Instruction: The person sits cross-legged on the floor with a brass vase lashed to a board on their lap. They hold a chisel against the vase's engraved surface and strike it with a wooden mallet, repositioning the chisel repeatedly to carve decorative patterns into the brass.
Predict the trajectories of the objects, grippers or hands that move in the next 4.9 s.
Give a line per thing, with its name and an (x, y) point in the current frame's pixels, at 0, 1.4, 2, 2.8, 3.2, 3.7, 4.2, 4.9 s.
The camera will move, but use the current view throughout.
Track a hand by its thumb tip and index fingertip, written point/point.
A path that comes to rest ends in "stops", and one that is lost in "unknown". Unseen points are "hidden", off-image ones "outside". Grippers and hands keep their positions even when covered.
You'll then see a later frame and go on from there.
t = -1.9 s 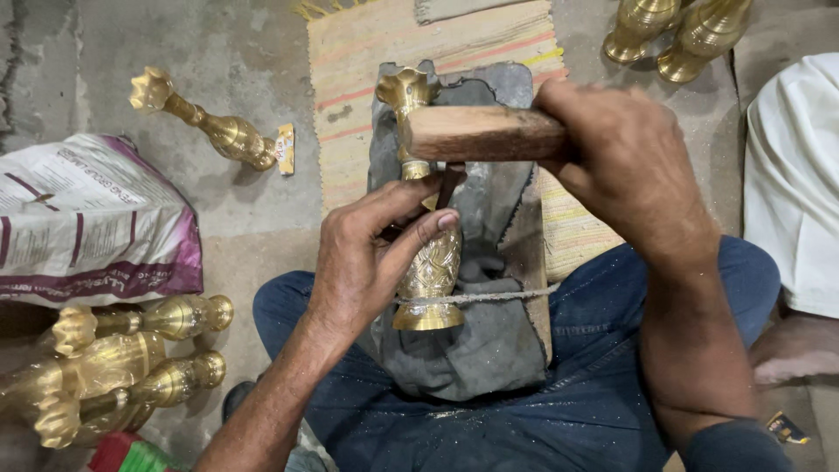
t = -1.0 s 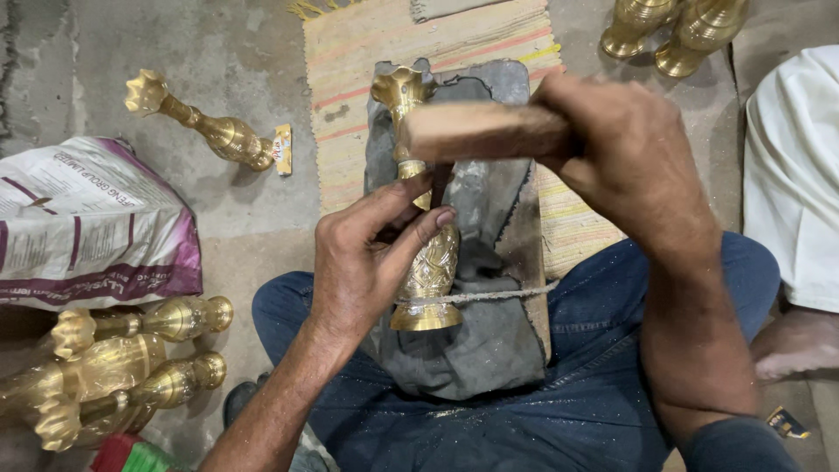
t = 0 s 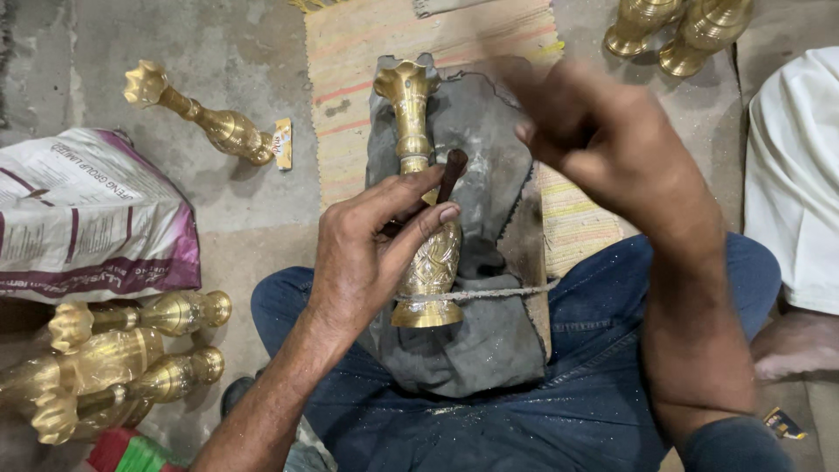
wooden mallet: (524, 76) (498, 112) (550, 78) (493, 109) (486, 109) (495, 101) (517, 91) (506, 98)
dark metal chisel: (448, 181) (440, 179) (417, 190) (386, 206) (397, 173) (435, 177) stops
left hand: (449, 216)/(441, 175) (446, 213)/(433, 179) (465, 422)/(476, 364) (401, 214)/(397, 186) (417, 194)/(411, 151) (441, 209)/(432, 172) stops
right hand: (534, 144)/(553, 109) (521, 141)/(539, 95) (535, 123)/(568, 94) (515, 144)/(538, 115) (513, 143)/(533, 120) (533, 121)/(535, 81) (528, 130)/(551, 96) (529, 131)/(541, 88)

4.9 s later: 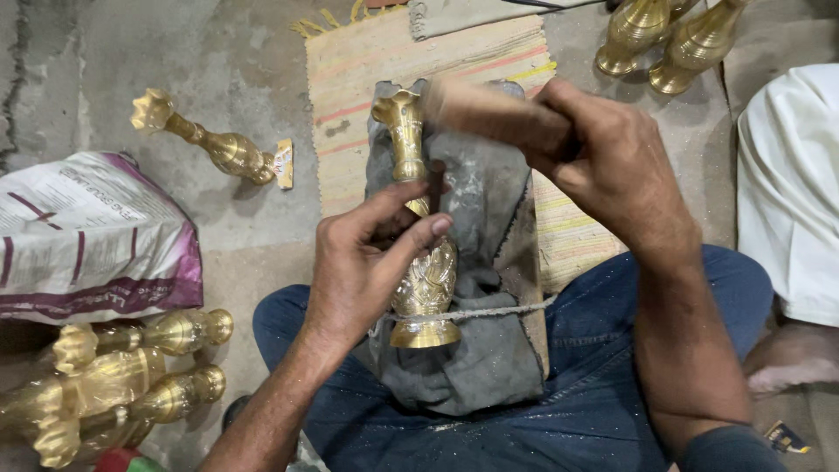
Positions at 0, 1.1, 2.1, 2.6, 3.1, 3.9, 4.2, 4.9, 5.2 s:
wooden mallet: (501, 118) (529, 81) (456, 103) (452, 115) (471, 133) (490, 60) (456, 132) (463, 123) (510, 59)
dark metal chisel: (434, 194) (445, 194) (423, 174) (419, 183) (422, 188) (427, 186) (431, 186) stops
left hand: (438, 225)/(431, 188) (446, 229)/(436, 190) (433, 201)/(419, 175) (434, 209)/(427, 185) (434, 210)/(424, 186) (437, 212)/(425, 183) (439, 212)/(428, 182) (443, 210)/(433, 181) (443, 213)/(435, 182)
right hand: (524, 149)/(535, 108) (516, 149)/(537, 121) (496, 132)/(496, 92) (487, 146)/(486, 109) (508, 144)/(513, 119) (495, 150)/(509, 130) (495, 154)/(503, 122) (500, 147)/(512, 126) (501, 142)/(519, 129)

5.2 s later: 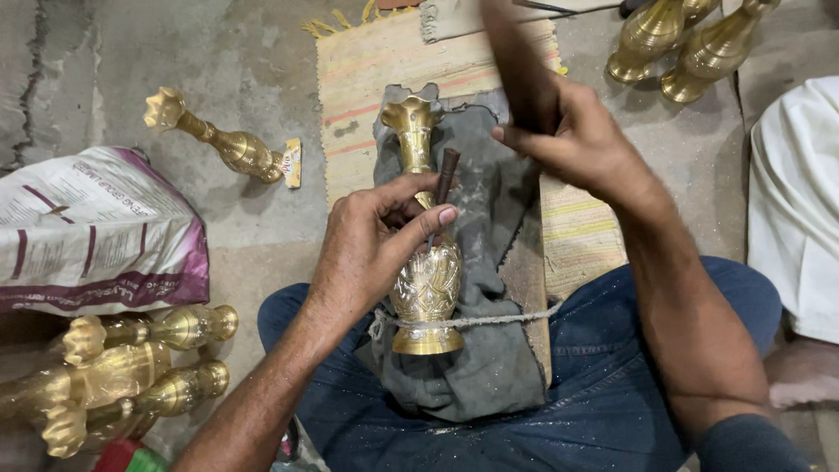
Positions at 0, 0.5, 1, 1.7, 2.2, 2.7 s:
wooden mallet: (520, 63) (505, 113) (476, 133) (483, 128) (481, 116) (568, 50)
right hand: (509, 146)/(527, 134) (508, 147)/(521, 126) (519, 156)/(522, 120) (513, 157)/(517, 131) (516, 146)/(518, 120) (514, 121)/(535, 102)

